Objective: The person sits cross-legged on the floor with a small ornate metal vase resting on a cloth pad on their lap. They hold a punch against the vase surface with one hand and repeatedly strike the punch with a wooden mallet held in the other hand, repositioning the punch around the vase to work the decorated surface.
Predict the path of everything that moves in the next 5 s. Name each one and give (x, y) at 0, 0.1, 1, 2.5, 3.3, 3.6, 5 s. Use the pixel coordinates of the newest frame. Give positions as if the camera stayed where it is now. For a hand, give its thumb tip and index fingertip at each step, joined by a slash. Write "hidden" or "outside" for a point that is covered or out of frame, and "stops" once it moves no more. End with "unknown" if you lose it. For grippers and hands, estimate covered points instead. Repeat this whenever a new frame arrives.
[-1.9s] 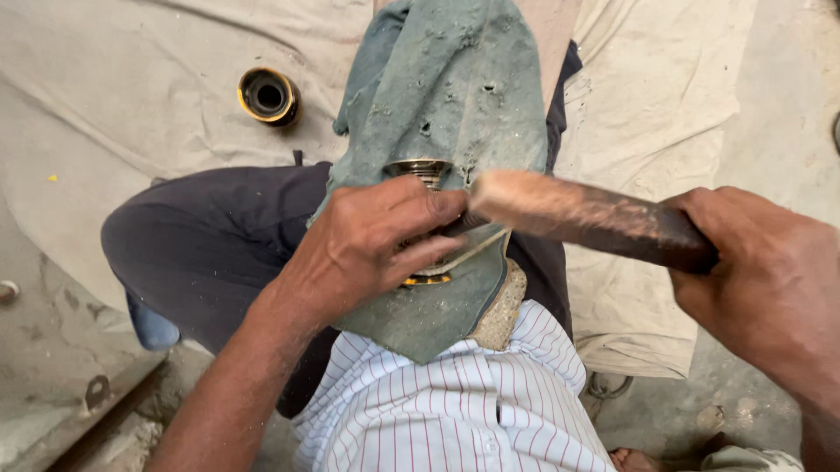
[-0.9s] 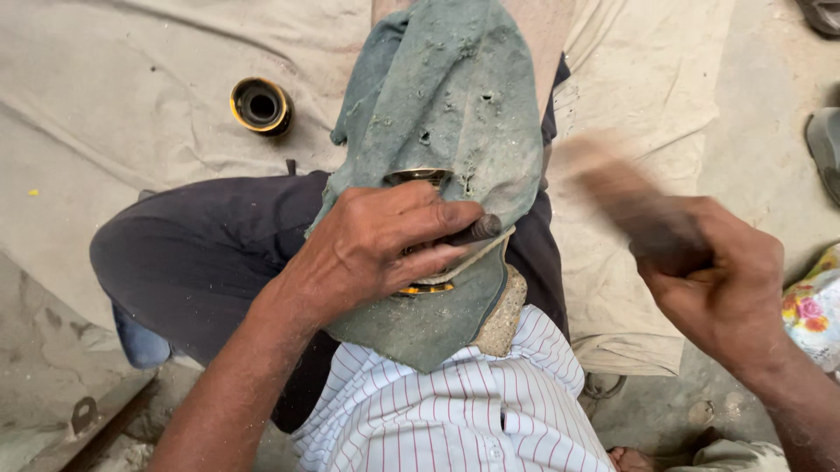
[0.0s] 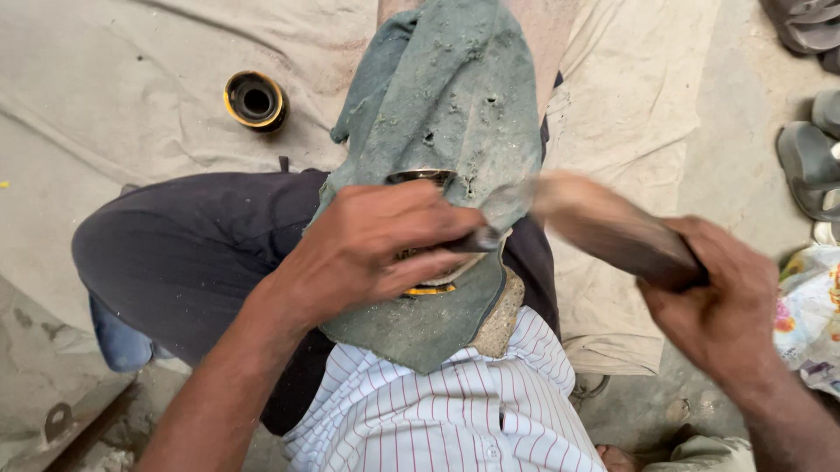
wooden mallet: (623, 236) (758, 306) (717, 214) (635, 225) (613, 231) (652, 226) (720, 344)
metal punch: (465, 241) (425, 232) (410, 239) (430, 237) (418, 242) (419, 241) (375, 317)
left hand: (463, 260)/(481, 224) (445, 249)/(451, 211) (414, 269)/(423, 222) (432, 262)/(448, 217) (422, 265)/(434, 221) (421, 264)/(436, 218) (393, 330)/(386, 307)
right hand: (647, 276)/(650, 257) (637, 303)/(656, 281) (644, 322)/(685, 284) (678, 279)/(689, 223) (675, 272)/(683, 242) (663, 253)/(676, 227) (542, 300)/(590, 285)

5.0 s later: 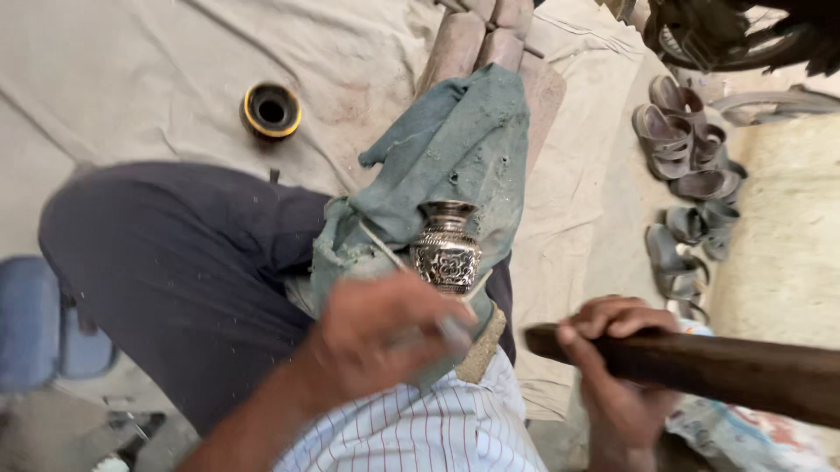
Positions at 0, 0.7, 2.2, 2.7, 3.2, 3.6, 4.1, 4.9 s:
wooden mallet: (709, 367) (682, 385) (560, 243) (581, 185) (568, 209) (603, 170) (696, 220) (694, 326)
metal punch: (446, 330) (626, 447) (507, 251) (473, 228) (498, 236) (524, 233) (504, 255) (534, 289)
left hand: (461, 344)/(463, 321) (589, 435)/(601, 416) (518, 266)/(518, 231) (493, 242)/(474, 217) (506, 248)/(493, 218) (546, 240)/(541, 204) (506, 287)/(509, 232) (520, 310)/(541, 278)
right hand: (558, 333)/(607, 321) (539, 348)/(581, 341) (623, 269)/(613, 230) (652, 220)/(653, 183) (650, 220)/(637, 182) (640, 233)/(643, 202) (623, 301)/(632, 276) (612, 342)/(625, 327)

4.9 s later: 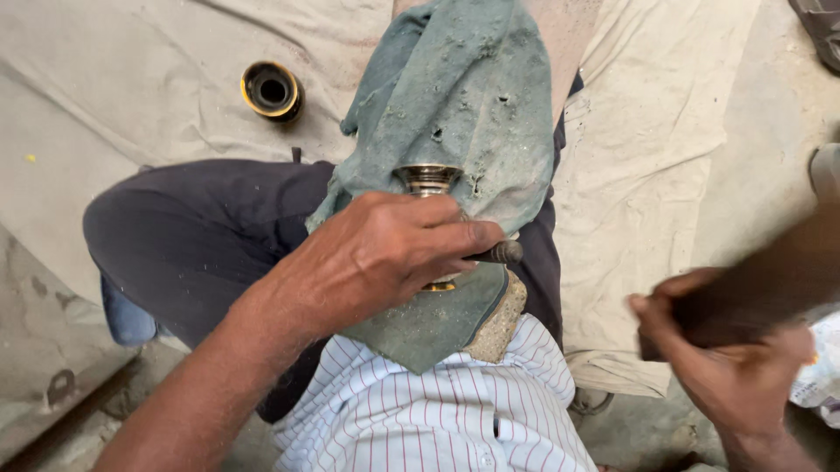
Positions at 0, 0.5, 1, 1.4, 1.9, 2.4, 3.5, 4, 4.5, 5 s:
wooden mallet: (755, 288) (549, 221) (549, 212) (730, 197) (602, 203) (612, 214) (633, 232) (740, 221) (729, 247) (626, 207)
metal punch: (483, 253) (378, 209) (392, 193) (484, 176) (502, 194) (502, 196) (502, 197) (505, 199) (501, 187) (510, 185)
left hand: (467, 277)/(491, 240) (386, 235)/(385, 189) (413, 223)/(409, 174) (481, 214)/(490, 150) (492, 223)/(510, 173) (491, 227)/(514, 179) (491, 226)/(529, 180) (489, 226)/(533, 183) (490, 217)/(528, 169) (501, 214)/(532, 165)
right hand: (631, 309)/(652, 290) (515, 297)/(519, 260) (514, 270)/(511, 228) (603, 285)/(621, 244) (640, 254)/(648, 219) (640, 256)/(649, 217) (622, 258)/(633, 232) (624, 255)/(639, 233) (639, 256)/(670, 235) (625, 249)/(638, 223)

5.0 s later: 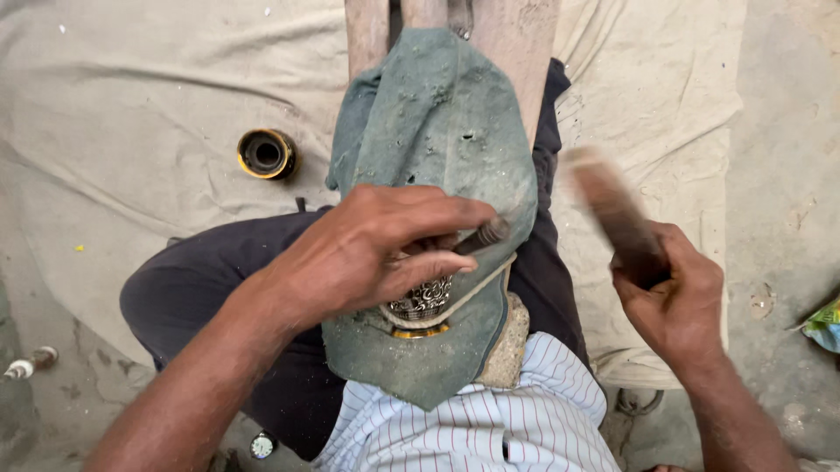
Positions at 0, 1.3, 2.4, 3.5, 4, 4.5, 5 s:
wooden mallet: (621, 220) (645, 208) (711, 230) (720, 242) (715, 266) (619, 246) (709, 85)
metal punch: (474, 241) (487, 247) (492, 258) (495, 248) (497, 259) (366, 260) (377, 255)
left hand: (469, 271)/(493, 218) (482, 278)/(493, 229) (482, 288)/(511, 237) (485, 283)/(513, 231) (479, 290)/(522, 240) (386, 292)/(372, 233) (406, 277)/(372, 232)
right hand: (627, 263)/(634, 237) (620, 267)/(628, 241) (604, 276)/(612, 254) (607, 287)/(628, 261) (606, 282)/(625, 270) (592, 277)/(600, 242) (654, 229)/(672, 180)

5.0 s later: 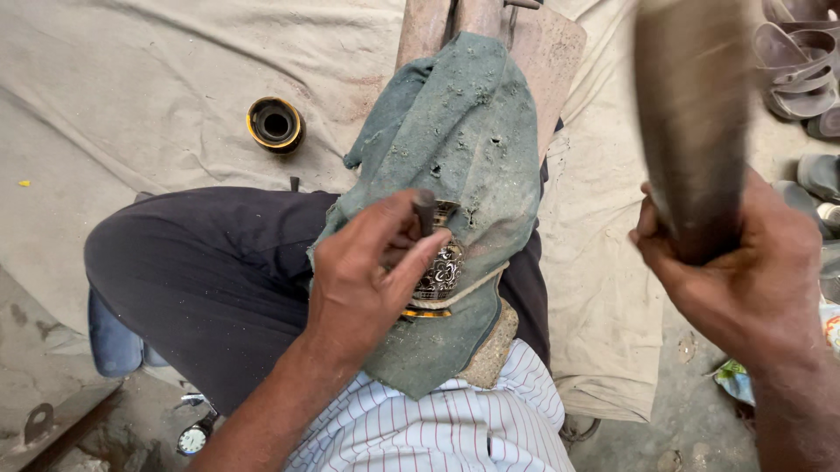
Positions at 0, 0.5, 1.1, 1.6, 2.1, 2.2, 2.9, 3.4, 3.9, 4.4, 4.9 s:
wooden mallet: (693, 131) (530, 184) (575, 96) (538, 186) (601, 221) (744, 154) (690, 189) (601, 249) (709, 204) (637, 182) (569, 162)
metal punch: (424, 218) (441, 222) (446, 217) (451, 223) (456, 225) (458, 226) (462, 233) (465, 236) (469, 225) (414, 196) (383, 238)
left hand: (444, 241)/(425, 197) (450, 244)/(438, 193) (454, 250)/(446, 196) (451, 256)/(448, 214) (453, 258)/(463, 206) (455, 258)/(466, 208) (454, 259)/(477, 210) (460, 258)/(484, 214) (466, 256)/(489, 206) (437, 230)/(437, 173) (413, 249)/(389, 222)
right hand: (639, 234)/(659, 197) (644, 207)/(625, 169) (612, 215)/(598, 174) (606, 227)/(595, 193) (652, 262)/(654, 226) (652, 266)/(654, 229) (640, 267)/(641, 233) (652, 283)/(660, 255) (668, 269)/(668, 230) (642, 257)/(652, 224) (658, 221)/(665, 174)

